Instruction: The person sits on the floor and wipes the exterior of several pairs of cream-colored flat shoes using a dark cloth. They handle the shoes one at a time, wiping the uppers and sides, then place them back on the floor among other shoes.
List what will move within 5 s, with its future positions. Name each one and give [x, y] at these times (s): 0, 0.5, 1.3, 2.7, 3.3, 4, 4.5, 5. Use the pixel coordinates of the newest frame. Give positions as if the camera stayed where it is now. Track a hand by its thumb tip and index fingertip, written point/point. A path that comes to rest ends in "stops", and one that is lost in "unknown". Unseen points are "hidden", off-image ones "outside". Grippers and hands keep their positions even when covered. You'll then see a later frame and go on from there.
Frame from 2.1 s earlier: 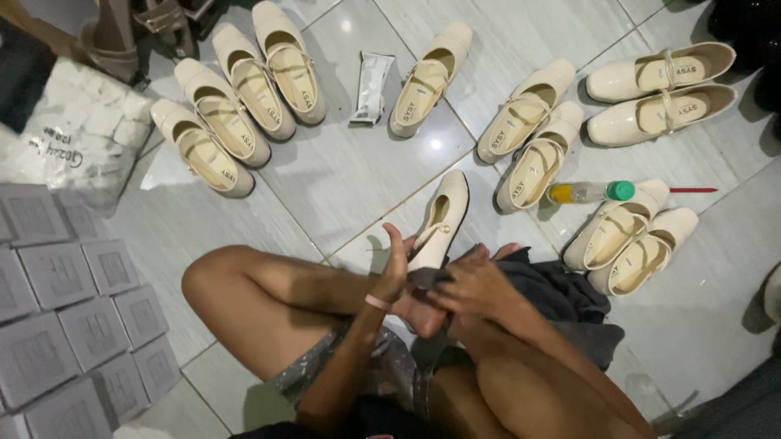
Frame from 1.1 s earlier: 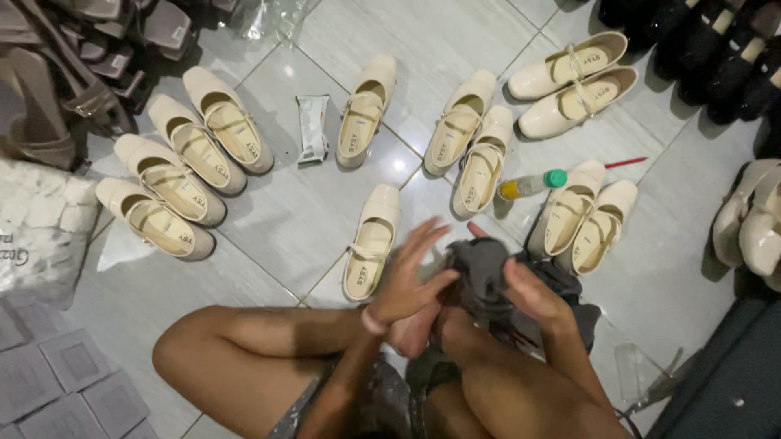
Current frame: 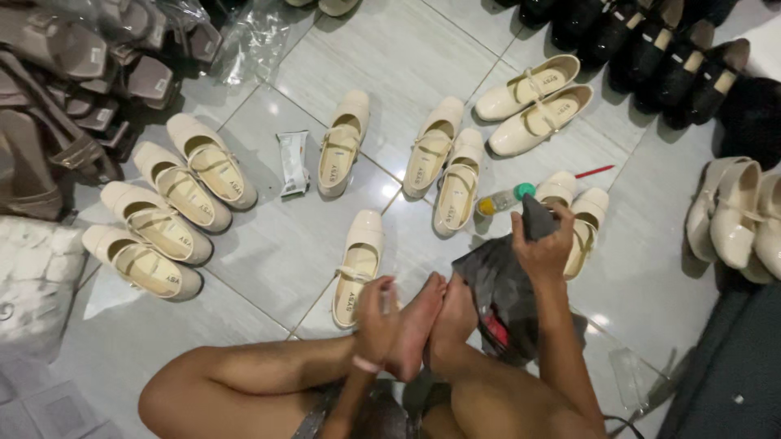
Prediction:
cream strapped flat shoe: [359, 263] [359, 262] [355, 274] [340, 304] [346, 297] [341, 276] [340, 275] [355, 278]
dark gray cloth: [506, 287] [504, 274] [517, 271] [469, 285] [477, 290] [470, 281] [477, 276] [472, 275]
clear bottle with green cap: [504, 199] [502, 196] [534, 207] [502, 214] stops
left hand: [397, 291]/[392, 281] [397, 293]/[369, 254] [375, 296]/[359, 266] [360, 347]/[333, 313] [361, 336]/[337, 309] [395, 302]/[356, 265] [399, 300]/[355, 261] [406, 300]/[376, 272]
right hand: [520, 214]/[547, 205] [506, 190]/[522, 189] [576, 198]/[577, 208] [395, 294]/[394, 288] [404, 310]/[391, 295] [371, 273]/[375, 250] [373, 254]/[382, 242] [370, 263]/[378, 250]

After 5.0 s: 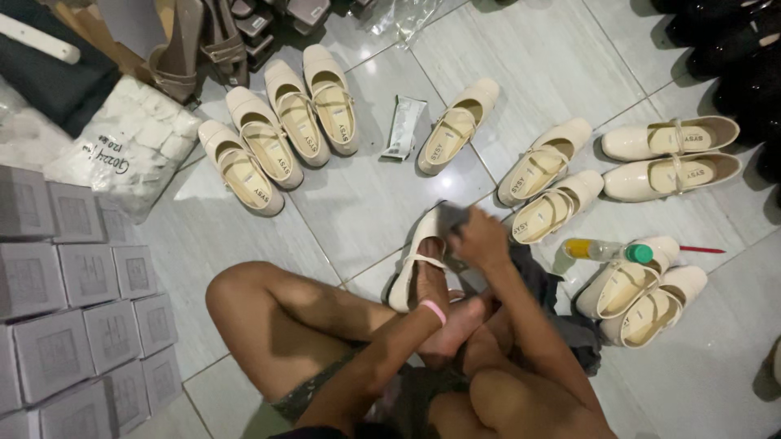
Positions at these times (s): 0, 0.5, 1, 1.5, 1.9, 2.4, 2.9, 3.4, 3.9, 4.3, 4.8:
cream strapped flat shoe: [420, 254] [419, 255] [420, 252] [417, 248] [421, 251] [438, 254] [435, 257] [445, 258] [448, 270] [449, 270] [459, 257]
left hand: [458, 294]/[439, 256] [464, 294]/[436, 247] [469, 293]/[434, 238] [459, 289]/[430, 242] [418, 300]/[391, 276] [426, 301]/[406, 271] [425, 302]/[406, 274] [428, 308]/[413, 276] [430, 306]/[411, 278] [438, 309]/[411, 279] [443, 304]/[422, 272]
right hand: [444, 246]/[455, 237] [448, 238]/[457, 225] [447, 238]/[458, 232] [452, 256]/[456, 238] [439, 233]/[453, 227] [463, 231]/[475, 237] [459, 245]/[464, 235] [475, 247]/[483, 240] [479, 278]/[481, 264] [469, 291]/[471, 272] [463, 315]/[460, 292]

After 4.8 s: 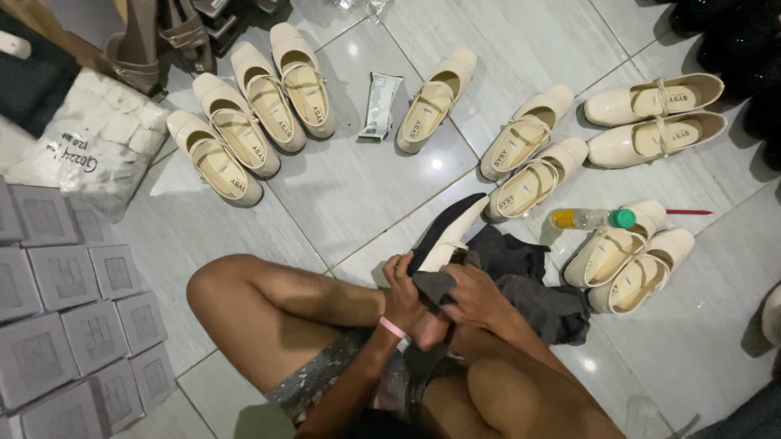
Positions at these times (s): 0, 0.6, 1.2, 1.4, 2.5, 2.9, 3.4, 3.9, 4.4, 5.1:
cream strapped flat shoe: [445, 237] [446, 242] [435, 235] [440, 237] [388, 267] [404, 269] [442, 314] [448, 314] [463, 308] [431, 290]
dark gray cloth: [522, 280] [531, 282] [530, 280] [558, 277] [563, 279] [556, 283] [500, 280] [512, 290] [537, 294] [545, 286]
clear bottle with green cap: [591, 218] [591, 218] [591, 218] [590, 218] [617, 229] [591, 228] stops
left hand: [433, 284]/[408, 254] [430, 283]/[410, 258] [429, 274]/[397, 248] [435, 278]/[399, 245] [363, 233]/[365, 193] [373, 245]/[370, 204] [423, 253]/[442, 229] [438, 265]/[453, 230] [464, 300]/[455, 255] [391, 236]/[460, 245]
right hand: [452, 294]/[448, 272] [455, 281]/[453, 263] [511, 259]/[537, 246] [589, 228]/[644, 236] [663, 242]/[651, 239] [608, 244]/[636, 246] [449, 289]/[462, 260] [472, 313]/[479, 284] [499, 274]/[490, 262] [535, 274]/[533, 251]

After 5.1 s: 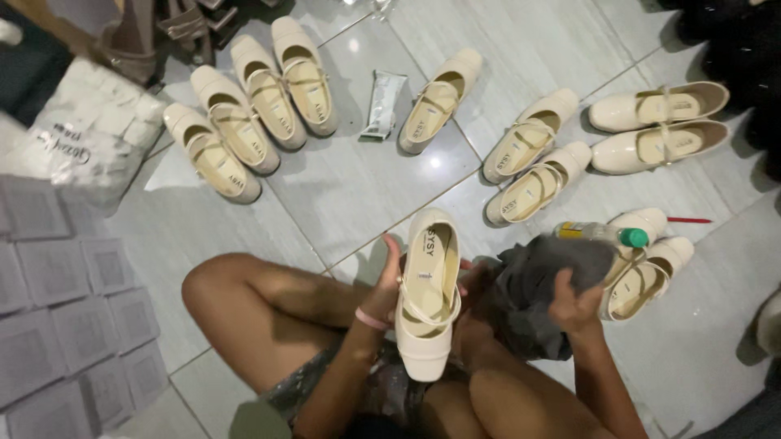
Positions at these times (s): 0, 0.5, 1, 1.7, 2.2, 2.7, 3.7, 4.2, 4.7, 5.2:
cream strapped flat shoe: [428, 293] [429, 280] [396, 232] [371, 222] [375, 218] [381, 223] [414, 178] stops
cream strapped flat shoe: [439, 102] [439, 102] [439, 102] [439, 102] [439, 102] [439, 102] [439, 102] [432, 78] [356, 209] [364, 214]
dark gray cloth: [543, 289] [515, 299] [500, 283] [475, 248] [479, 253] [488, 247] [562, 286] [541, 282] [555, 284] [550, 282]
clear bottle with green cap: [600, 234] [600, 234] [600, 234] [600, 234] [600, 234] [600, 234] [600, 234] [590, 221] [608, 223] [657, 248]
left hand: [388, 237]/[458, 247] [406, 221]/[455, 237] [389, 283]/[382, 233] [345, 237]/[372, 215] [349, 237]/[375, 216] [353, 235]/[375, 216] [393, 169]/[395, 140] [408, 112]/[405, 101] [376, 268]/[330, 222] [373, 274]/[336, 232]
right hand: [533, 277]/[531, 254] [487, 288]/[489, 275] [453, 259]/[457, 239] [411, 243]/[404, 234] [405, 240]/[408, 232] [424, 249]/[422, 237] [598, 235]/[649, 236] [594, 221]/[604, 235] [643, 228]/[641, 236] [653, 253]/[635, 228]

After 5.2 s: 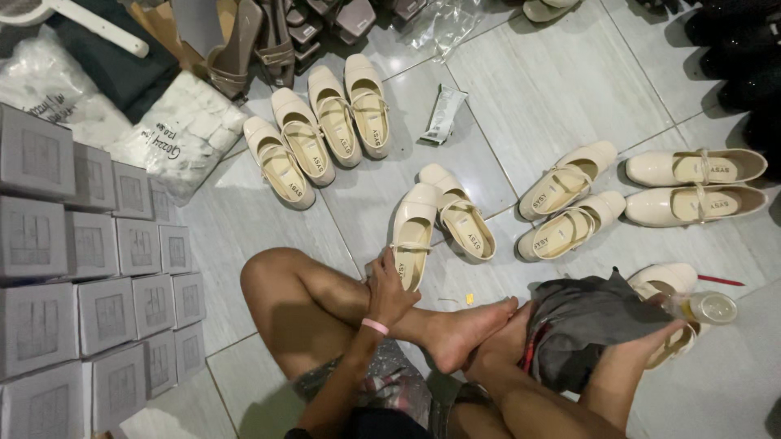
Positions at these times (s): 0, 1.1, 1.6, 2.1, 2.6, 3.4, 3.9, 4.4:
cream strapped flat shoe: [414, 234] [503, 261] [504, 274] [497, 276] stops
dark gray cloth: [588, 327] [568, 329] [566, 330] [561, 329] [564, 326] [558, 327] stops
clear bottle with green cap: [705, 307] [662, 277] stops
left hand: [416, 291]/[388, 246] [481, 323]/[464, 262] [485, 328]/[475, 269] [475, 331]/[473, 274] [479, 328]/[479, 273] [482, 342]/[478, 285] [487, 342]/[480, 281] [488, 344]/[479, 279]
right hand: [701, 312]/[683, 285] [504, 333]/[518, 308] [493, 327]/[510, 322] [493, 327]/[511, 321] [491, 314]/[512, 306] [593, 316]/[583, 305] [533, 274]/[541, 271] [503, 326]/[520, 319]

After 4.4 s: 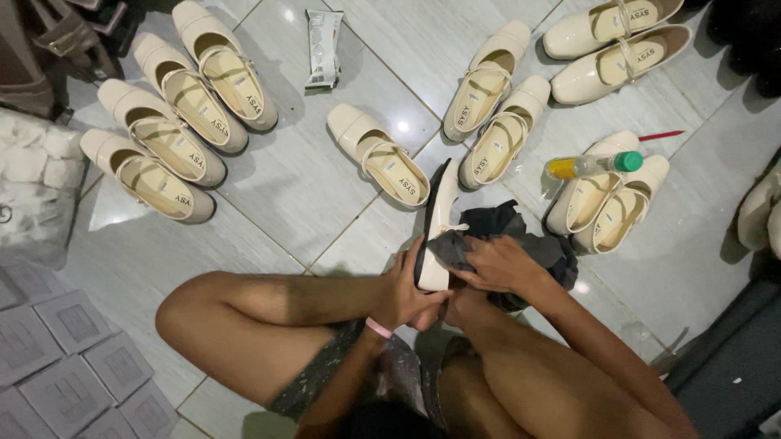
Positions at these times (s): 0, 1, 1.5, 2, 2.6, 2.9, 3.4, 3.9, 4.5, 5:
cream strapped flat shoe: [438, 226] [439, 225] [437, 221] [437, 249] [421, 265] [417, 257] [406, 250] [428, 254] [420, 248] [416, 207]
dark gray cloth: [510, 246] [515, 247] [523, 252] [534, 254] [524, 246] [526, 246] [531, 255] [532, 260] [532, 260] [528, 255]
left hand: [450, 296]/[419, 235] [444, 312]/[421, 234] [456, 239]/[427, 201] [440, 262]/[418, 205] [413, 253]/[422, 223] [406, 244]/[429, 233] [413, 247]/[434, 233] [411, 240]/[406, 204] [411, 238]/[417, 214] [407, 208]/[417, 201]
right hand: [459, 270]/[474, 255] [469, 291]/[473, 273] [479, 235]/[478, 222] [454, 232]/[477, 216] [502, 187]/[505, 189] [482, 199]/[491, 199] [448, 264]/[457, 237] [461, 255]/[489, 232] [463, 209]/[479, 205] [448, 261]/[452, 246]

